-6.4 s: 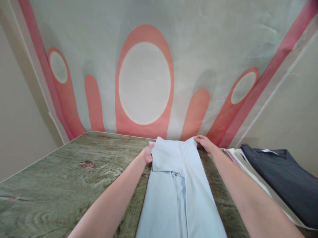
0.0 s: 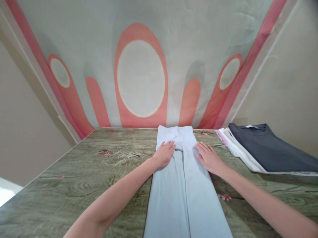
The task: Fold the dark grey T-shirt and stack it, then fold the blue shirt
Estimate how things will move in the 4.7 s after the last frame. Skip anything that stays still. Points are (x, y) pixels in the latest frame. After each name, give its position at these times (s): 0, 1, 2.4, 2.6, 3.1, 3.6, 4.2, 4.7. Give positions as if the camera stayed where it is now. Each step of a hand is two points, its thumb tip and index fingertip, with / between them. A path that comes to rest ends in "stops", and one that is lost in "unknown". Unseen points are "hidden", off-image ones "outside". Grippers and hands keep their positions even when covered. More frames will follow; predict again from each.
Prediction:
light blue shirt: (181, 172) (182, 177) (186, 164) (185, 165) (184, 163) (186, 164) (183, 163) (184, 155)
left hand: (173, 152)/(177, 146) (175, 154)/(180, 151) (186, 182)/(190, 175) (194, 208)/(197, 198) (193, 209)/(196, 202) (197, 215)/(206, 212) (169, 173)/(172, 162) (168, 164)/(169, 155)
right hand: (196, 155)/(195, 146) (198, 176)/(192, 163) (233, 230)/(218, 208) (215, 202)/(204, 192) (197, 183)/(190, 172) (199, 183)/(191, 173) (199, 182)/(194, 167) (198, 169)/(194, 159)

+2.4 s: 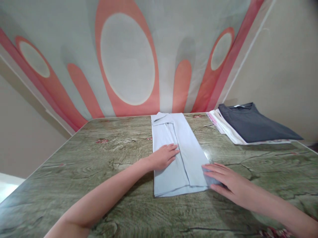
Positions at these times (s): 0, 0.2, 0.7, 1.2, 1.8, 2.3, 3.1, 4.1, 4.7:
light blue shirt: (176, 143) (175, 143) (175, 143) (176, 142) (174, 142) (175, 136) (173, 134) (174, 131) (174, 130)
left hand: (176, 158)/(180, 152) (182, 175)/(185, 168) (182, 177)/(184, 171) (184, 180)/(191, 177) (161, 152)/(165, 143) (160, 145)/(161, 138) (165, 173)/(160, 170) (169, 158)/(164, 148) (167, 158)/(164, 143)
right hand: (212, 186)/(202, 174) (199, 169)/(191, 164) (187, 158)/(181, 149) (188, 158)/(181, 151) (188, 157)/(184, 145) (188, 147)/(184, 140) (174, 151)/(172, 143) (172, 143)/(169, 141) (174, 144)/(170, 143)

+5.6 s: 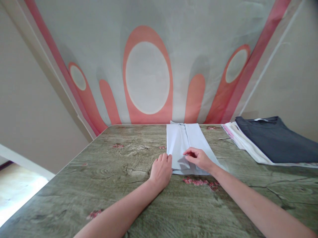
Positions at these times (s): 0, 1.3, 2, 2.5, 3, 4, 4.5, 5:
left hand: (169, 166)/(171, 160) (168, 167)/(171, 162) (167, 166)/(173, 162) (167, 169)/(173, 165) (166, 171)/(168, 169) (165, 172)/(167, 169) (167, 169)/(168, 168) (170, 170)/(171, 171)
right hand: (186, 158)/(184, 156) (189, 156)/(191, 157) (188, 158)/(184, 159) (188, 160)/(184, 160) (190, 168)/(186, 165) (193, 165)/(187, 165) (191, 167)/(189, 167) (190, 167)/(190, 165)

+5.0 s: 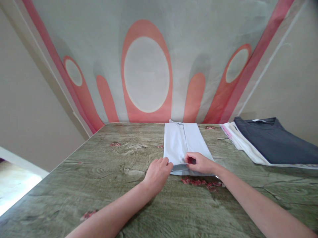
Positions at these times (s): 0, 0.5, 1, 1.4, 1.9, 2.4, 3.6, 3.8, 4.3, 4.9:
left hand: (168, 170)/(169, 171) (166, 171)/(166, 172) (164, 171)/(165, 170) (168, 171)/(169, 171) (166, 169)/(167, 170) (165, 169)/(167, 166) (165, 169)/(166, 169) (164, 170)/(166, 169) (168, 162)/(171, 162) (165, 155)/(167, 155)
right hand: (188, 167)/(188, 166) (189, 168)/(189, 166) (191, 171)/(191, 169) (191, 172)/(191, 171) (190, 173)/(190, 173) (190, 172)/(189, 172) (188, 170)/(188, 170) (187, 168)/(187, 168) (187, 166)/(186, 165) (186, 165)/(180, 162)

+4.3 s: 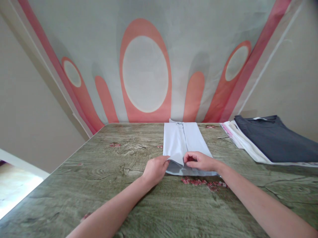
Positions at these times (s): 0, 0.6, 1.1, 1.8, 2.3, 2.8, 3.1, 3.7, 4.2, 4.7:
left hand: (168, 162)/(171, 162) (164, 156)/(167, 155) (163, 155)/(163, 157) (160, 151)/(158, 158) (161, 151)/(157, 158) (171, 159)/(167, 164) (174, 165)/(170, 168) (175, 168)/(175, 164) (175, 169)/(177, 163) (166, 141)/(168, 141)
right hand: (187, 166)/(186, 164) (186, 165)/(180, 162) (173, 165)/(167, 162) (172, 165)/(164, 159) (173, 163)/(168, 156) (167, 161)/(162, 158) (172, 194)/(165, 178) (178, 141)/(179, 140) (180, 139)/(182, 142) (181, 136)/(180, 137)

